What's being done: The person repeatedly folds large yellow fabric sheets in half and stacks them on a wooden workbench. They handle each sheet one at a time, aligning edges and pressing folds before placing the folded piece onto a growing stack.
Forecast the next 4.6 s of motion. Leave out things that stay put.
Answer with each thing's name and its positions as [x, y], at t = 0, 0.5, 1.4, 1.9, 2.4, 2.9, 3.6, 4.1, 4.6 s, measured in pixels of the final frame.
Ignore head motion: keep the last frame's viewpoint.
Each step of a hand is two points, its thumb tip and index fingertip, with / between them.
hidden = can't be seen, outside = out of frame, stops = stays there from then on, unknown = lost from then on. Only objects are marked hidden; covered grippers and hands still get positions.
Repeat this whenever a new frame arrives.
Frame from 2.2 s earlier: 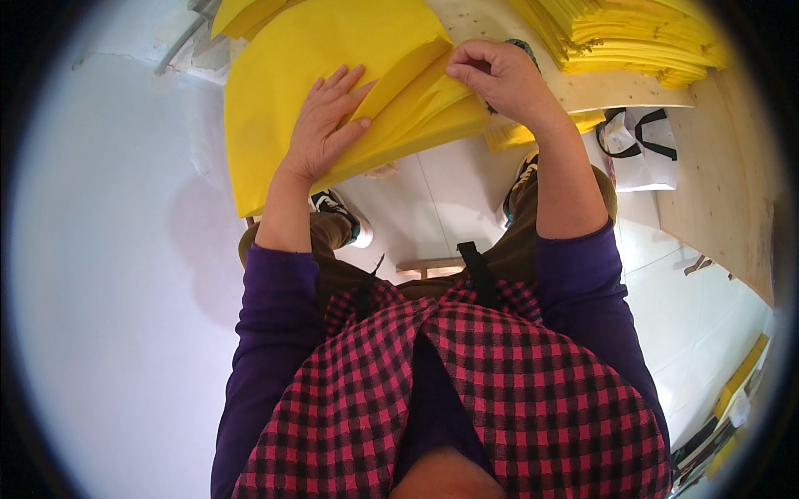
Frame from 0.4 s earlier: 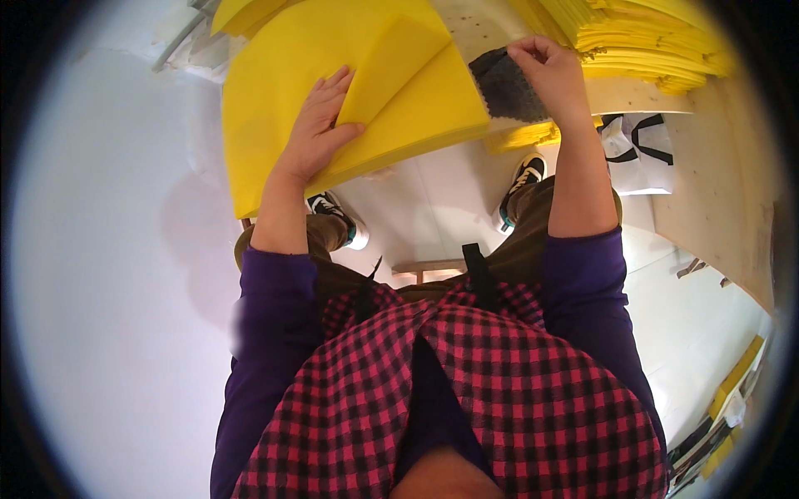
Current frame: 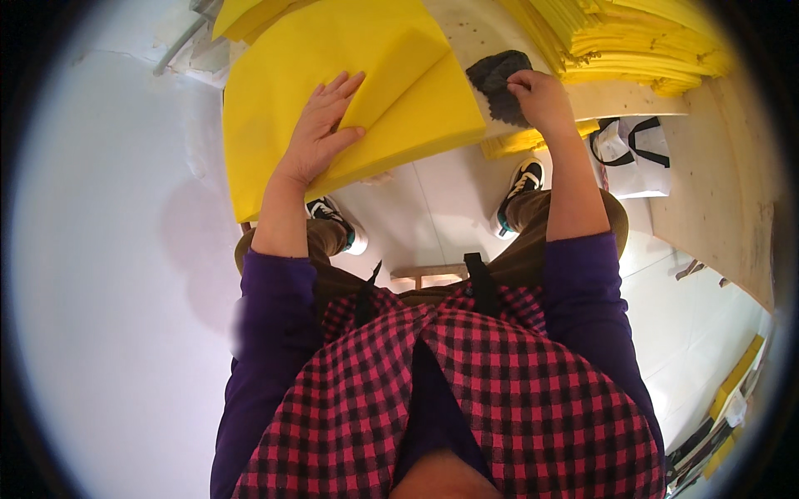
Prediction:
small dark gray cloth: [499, 85] [521, 69] stops
right hand: [509, 86]/[512, 79] [474, 112]/[468, 99] [456, 84]/[455, 83] [453, 77]/[457, 75] [431, 59]/[431, 56] [457, 69]/[458, 61] [469, 112]/[472, 107] [459, 98]/[465, 91] [444, 81]/[447, 76]

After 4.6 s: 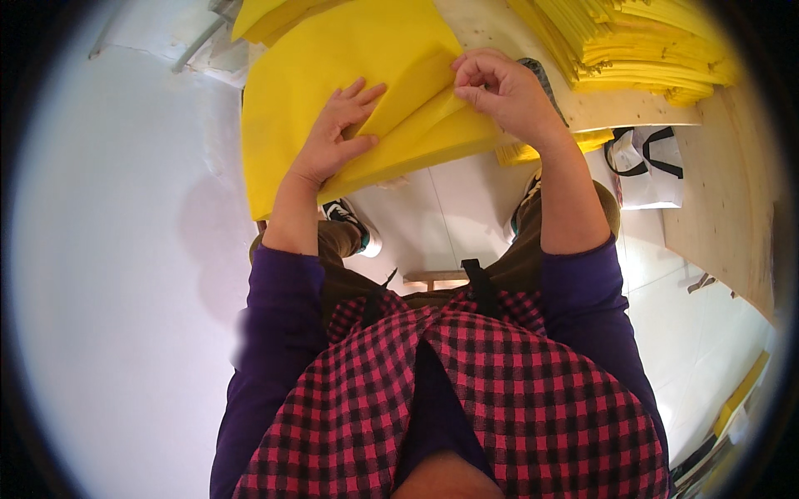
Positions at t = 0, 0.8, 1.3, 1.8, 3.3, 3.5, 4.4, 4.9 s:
bunch of yellow fabric sheets: [347, 77] [350, 74] [344, 79] [349, 78] [328, 98] [328, 104] [327, 110] [328, 101]
left hand: [374, 141]/[387, 105] [377, 142]/[390, 104] [382, 150]/[389, 104] [374, 143]/[387, 119] [264, 205]/[256, 171] [265, 208]/[259, 173] [271, 194]/[261, 165] [277, 189]/[262, 155]
right hand: [459, 88]/[463, 84] [474, 90]/[463, 89] [455, 62]/[438, 61] [460, 90]/[467, 31] [487, 107]/[473, 92] [493, 113]/[475, 93] [493, 119]/[477, 100] [500, 120]/[477, 100]

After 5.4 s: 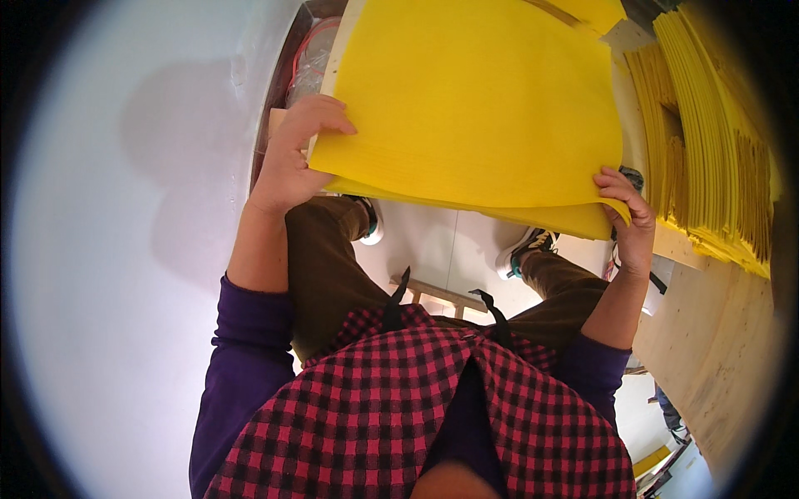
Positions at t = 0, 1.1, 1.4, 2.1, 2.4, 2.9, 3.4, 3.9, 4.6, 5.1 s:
bunch of yellow fabric sheets: [477, 90] [491, 77] [494, 79] [492, 79] [496, 81] [494, 78] [490, 76] [489, 71] stops
left hand: [341, 156]/[350, 128] [340, 117]/[346, 99] [332, 103]/[342, 91] [324, 93]/[334, 89] [329, 96]/[332, 98] [335, 97]/[334, 105] [343, 99]/[335, 101] [358, 93]/[347, 98] [358, 92]/[346, 96] [333, 84]/[325, 69]
right hand: [599, 209]/[600, 193] [621, 181]/[619, 171] [622, 176]/[619, 166] [617, 148]/[616, 141] [611, 145]/[616, 138] [604, 145]/[622, 133] [597, 144]/[617, 130] [619, 143]/[641, 120] [497, 136]/[533, 95] [558, 146]/[598, 123]

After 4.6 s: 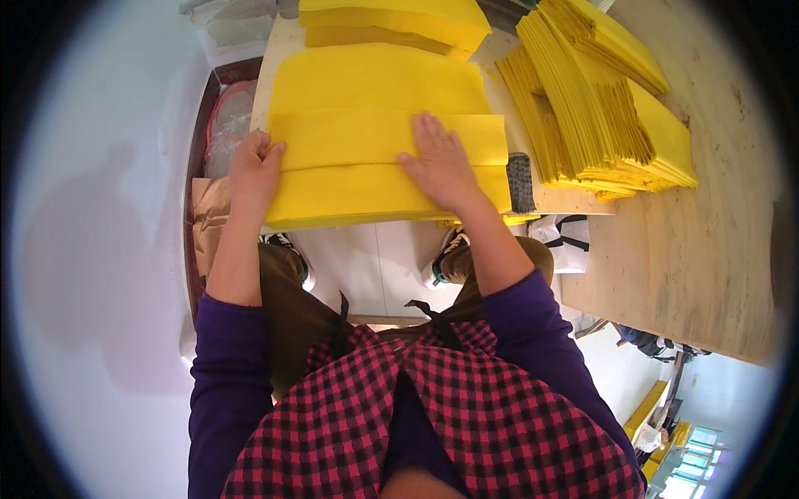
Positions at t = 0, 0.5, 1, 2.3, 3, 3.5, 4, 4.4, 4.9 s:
left hand: [280, 144]/[270, 150] [261, 138]/[253, 126] [452, 150]/[438, 114] [325, 138]/[296, 106] [275, 167]/[289, 163] [263, 143]/[275, 144] [249, 132]/[259, 132] [262, 90]/[270, 93] [284, 77]/[289, 73]
right hand: [397, 157]/[420, 118] [448, 153]/[478, 125] [447, 154]/[475, 124] [487, 159]/[509, 138] [516, 152]/[491, 152] [500, 141]/[492, 141] [502, 146]/[491, 146] [500, 107]/[487, 111] [477, 89]/[478, 90]

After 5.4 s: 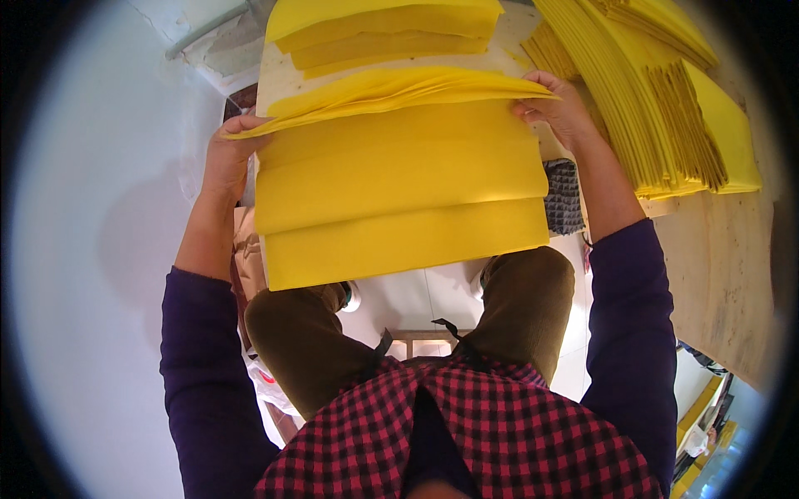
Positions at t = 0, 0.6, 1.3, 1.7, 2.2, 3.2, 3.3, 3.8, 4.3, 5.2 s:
left hand: [267, 132]/[270, 122] [266, 163]/[271, 157] [389, 146]/[385, 109] [389, 154]/[385, 116] [390, 158]/[387, 120] [337, 145]/[291, 127] [327, 148]/[281, 132] [330, 150]/[282, 132] [292, 145]/[282, 128] [262, 152]/[258, 145]
right hand: [514, 95]/[514, 88] [521, 109]/[523, 114] [524, 111]/[520, 114] [534, 88]/[522, 76] [419, 139]/[450, 100] unknown

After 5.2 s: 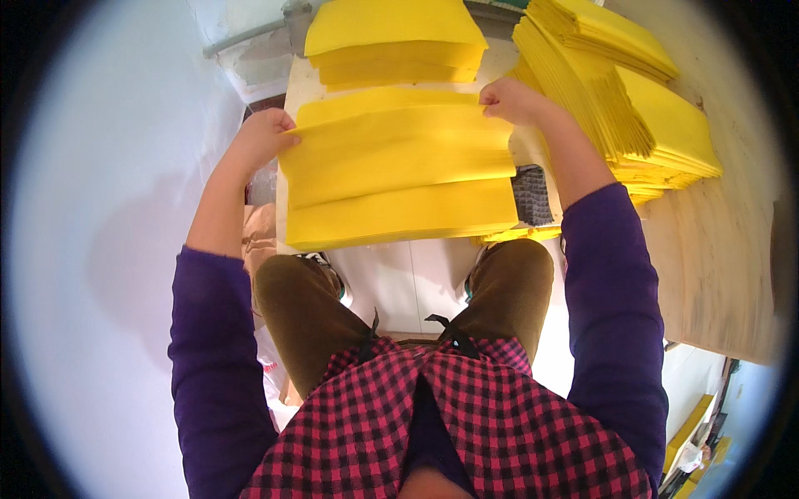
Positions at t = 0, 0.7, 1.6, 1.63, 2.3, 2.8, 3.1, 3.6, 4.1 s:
bunch of yellow fabric sheets: [399, 147] [550, 167] [697, 77] [703, 80] [400, 182] [396, 190] stops
left hand: [294, 140]/[290, 135] [228, 85]/[226, 81] unknown
right hand: [486, 115]/[487, 110] [674, 150]/[672, 134] unknown

